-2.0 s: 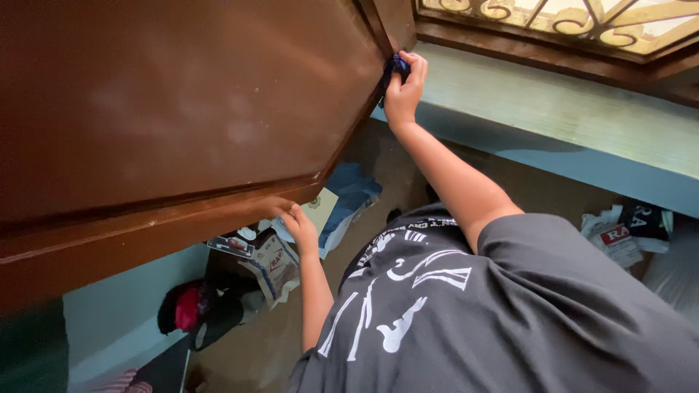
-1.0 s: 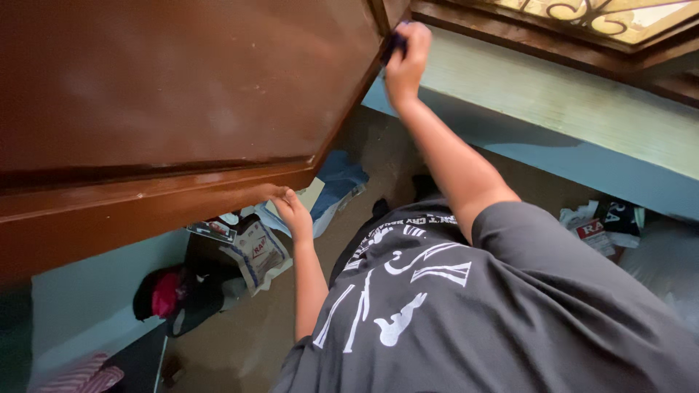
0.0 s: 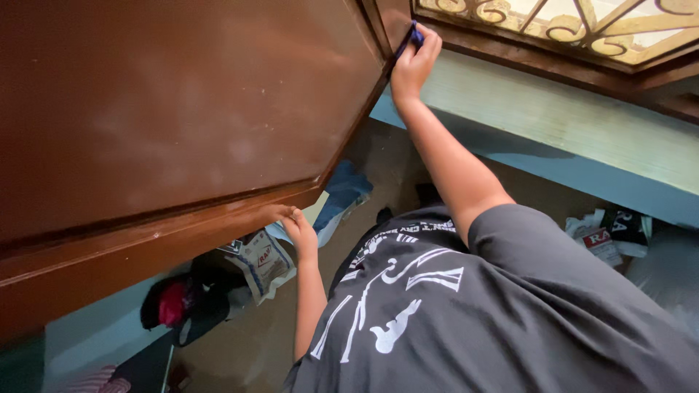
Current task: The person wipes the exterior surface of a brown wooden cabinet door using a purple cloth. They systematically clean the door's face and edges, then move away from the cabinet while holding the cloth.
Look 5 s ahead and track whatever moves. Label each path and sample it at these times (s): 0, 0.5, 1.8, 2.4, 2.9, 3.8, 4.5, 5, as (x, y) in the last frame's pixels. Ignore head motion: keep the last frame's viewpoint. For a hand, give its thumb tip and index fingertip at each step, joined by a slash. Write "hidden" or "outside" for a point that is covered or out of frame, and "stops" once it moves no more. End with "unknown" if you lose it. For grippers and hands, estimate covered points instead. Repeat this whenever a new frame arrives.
purple cloth: (415, 37) (415, 23) (425, 81) (408, 105) (424, 65) (374, 90) (318, 162) (377, 71)
brown wooden door: (180, 120) (175, 125) (190, 139) (190, 139) (190, 139) (192, 154) (192, 139) (190, 144)
left hand: (297, 211)/(291, 206) (295, 209)/(282, 202) (303, 219)/(303, 217) (406, 126)/(392, 108) (399, 123)/(398, 102) (223, 241)/(217, 215) (218, 235)/(205, 211) (219, 233)/(216, 207)
right hand: (412, 40)/(417, 27) (415, 26)/(419, 15) (451, 60)/(426, 52) (426, 93)/(419, 81) (427, 80)/(442, 50) (368, 104)/(384, 92) (324, 173)/(320, 162) (371, 80)/(391, 59)

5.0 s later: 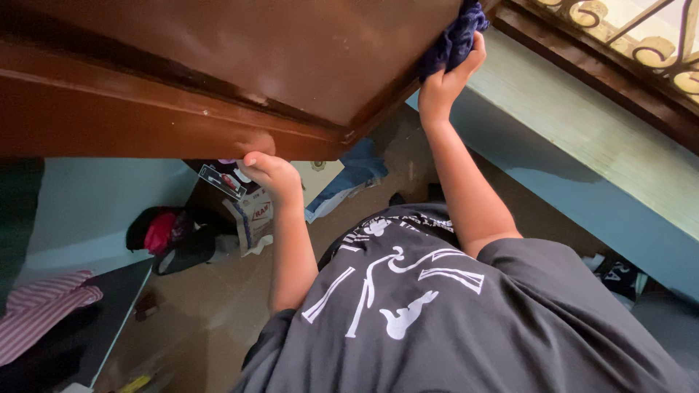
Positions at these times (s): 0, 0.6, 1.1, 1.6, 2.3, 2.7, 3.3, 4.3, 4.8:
purple cloth: (453, 43) (356, 122) (341, 113) (335, 100) (352, 114) (346, 107) (352, 108) (328, 109) (312, 95)
brown wooden door: (240, 63) (254, 60) (277, 56) (292, 49) (300, 49) (291, 50) (286, 55) (315, 40) (309, 44)
left hand: (250, 161)/(249, 136) (247, 153)/(240, 124) (246, 152)/(252, 127) (244, 143)/(244, 116) (242, 139)/(247, 117) (245, 139)/(251, 120) (246, 142)/(253, 127) (247, 143)/(240, 118) (246, 151)/(231, 121)
right hand: (443, 50)/(472, 32) (357, 140)/(353, 123) (339, 127)/(333, 120) (329, 116)/(330, 103) (345, 125)/(345, 116) (340, 113)/(340, 106) (339, 111)/(339, 113) (326, 125)/(321, 116) (301, 105)/(301, 102)

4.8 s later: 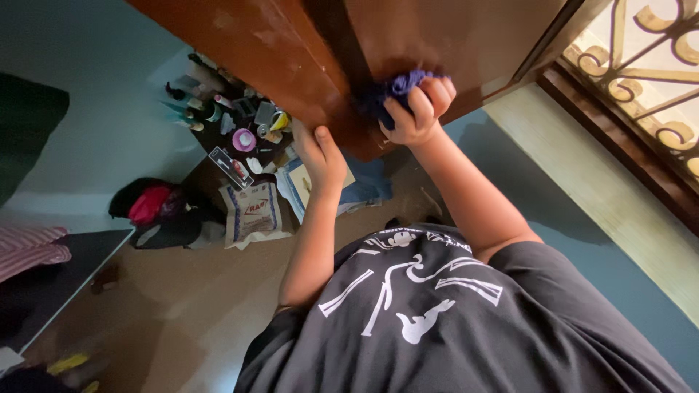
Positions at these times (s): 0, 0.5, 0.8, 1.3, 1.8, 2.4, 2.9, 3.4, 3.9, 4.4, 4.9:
purple cloth: (393, 95) (413, 93) (410, 79) (424, 110) (412, 75) (441, 67) (465, 86) (493, 2) (491, 75) outside (507, 68)
brown wooden door: (393, 52) (365, 50) (341, 43) (342, 43) (328, 36) (323, 19) (322, 16) outside (322, 1) outside outside
left hand: (321, 130)/(308, 101) (322, 131)/(313, 109) (324, 136)/(310, 111) (322, 136)/(307, 111) (321, 137)/(311, 114) (316, 133)/(308, 111) (317, 136)/(307, 113) (317, 135)/(302, 110) (311, 133)/(305, 114) (311, 135)/(296, 111) (314, 135)/(296, 108)
right hand: (377, 102)/(384, 98) (395, 103)/(406, 95) (391, 90)/(407, 82) (414, 121)/(420, 109) (402, 89)/(406, 79) (424, 82)/(439, 63) (450, 97)/(467, 79) (467, 31)/outside (478, 87)/(502, 64) outside (494, 76)/(526, 54)

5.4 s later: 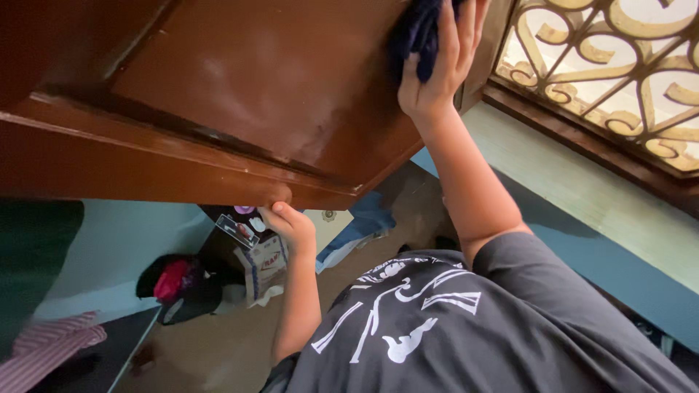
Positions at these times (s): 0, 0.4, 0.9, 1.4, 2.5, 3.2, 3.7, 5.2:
purple cloth: (419, 36) (430, 118) (425, 51) (367, 154) (247, 149) (233, 167) (324, 182) (390, 151)
brown wooden door: (246, 93) (263, 102) (287, 107) (315, 113) (338, 100) (343, 99) (325, 125) (284, 116)
left hand: (277, 204)/(273, 187) (278, 204)/(269, 186) (278, 201)/(268, 183) (279, 198)/(269, 182) (255, 212)/(278, 170) (256, 210)/(275, 168) (256, 206)/(273, 177) (290, 201)/(284, 193)
right hand: (417, 45)/(450, 0) (421, 125)/(438, 103) (420, 58)/(454, 17) (360, 165)/(357, 152) (253, 165)/(222, 155) (236, 192)/(211, 178) (319, 204)/(311, 203) (398, 166)/(399, 168)

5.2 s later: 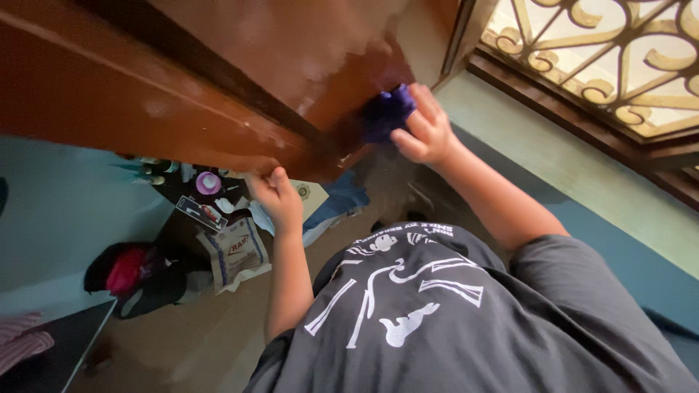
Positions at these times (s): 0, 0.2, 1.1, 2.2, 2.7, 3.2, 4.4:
purple cloth: (386, 112) (334, 110) (442, 8) outside outside hidden hidden
brown wooden door: (268, 71) (261, 70) (251, 58) (247, 55) (243, 46) (244, 41) (236, 53)
left hand: (278, 168)/(269, 161) (283, 171)/(265, 154) (289, 170)/(285, 169) (285, 163)/(279, 161) (275, 155)/(270, 153) stops
right hand: (393, 129)/(396, 130) (331, 131)/(330, 114) outside outside (290, 2)/outside unknown

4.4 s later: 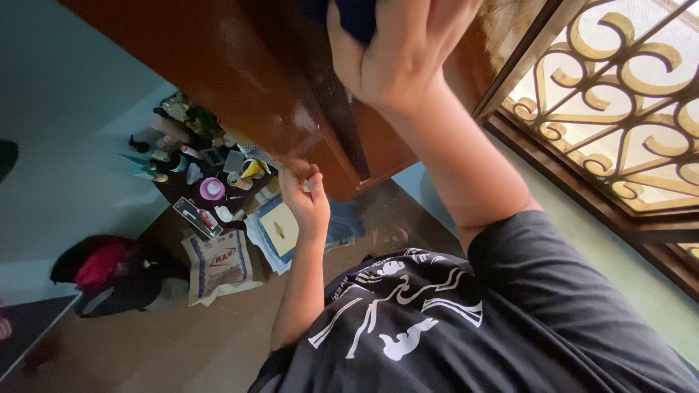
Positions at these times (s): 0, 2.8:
brown wooden door: (306, 76) (325, 76)
left hand: (318, 170)/(312, 171) (331, 180)/(321, 185)

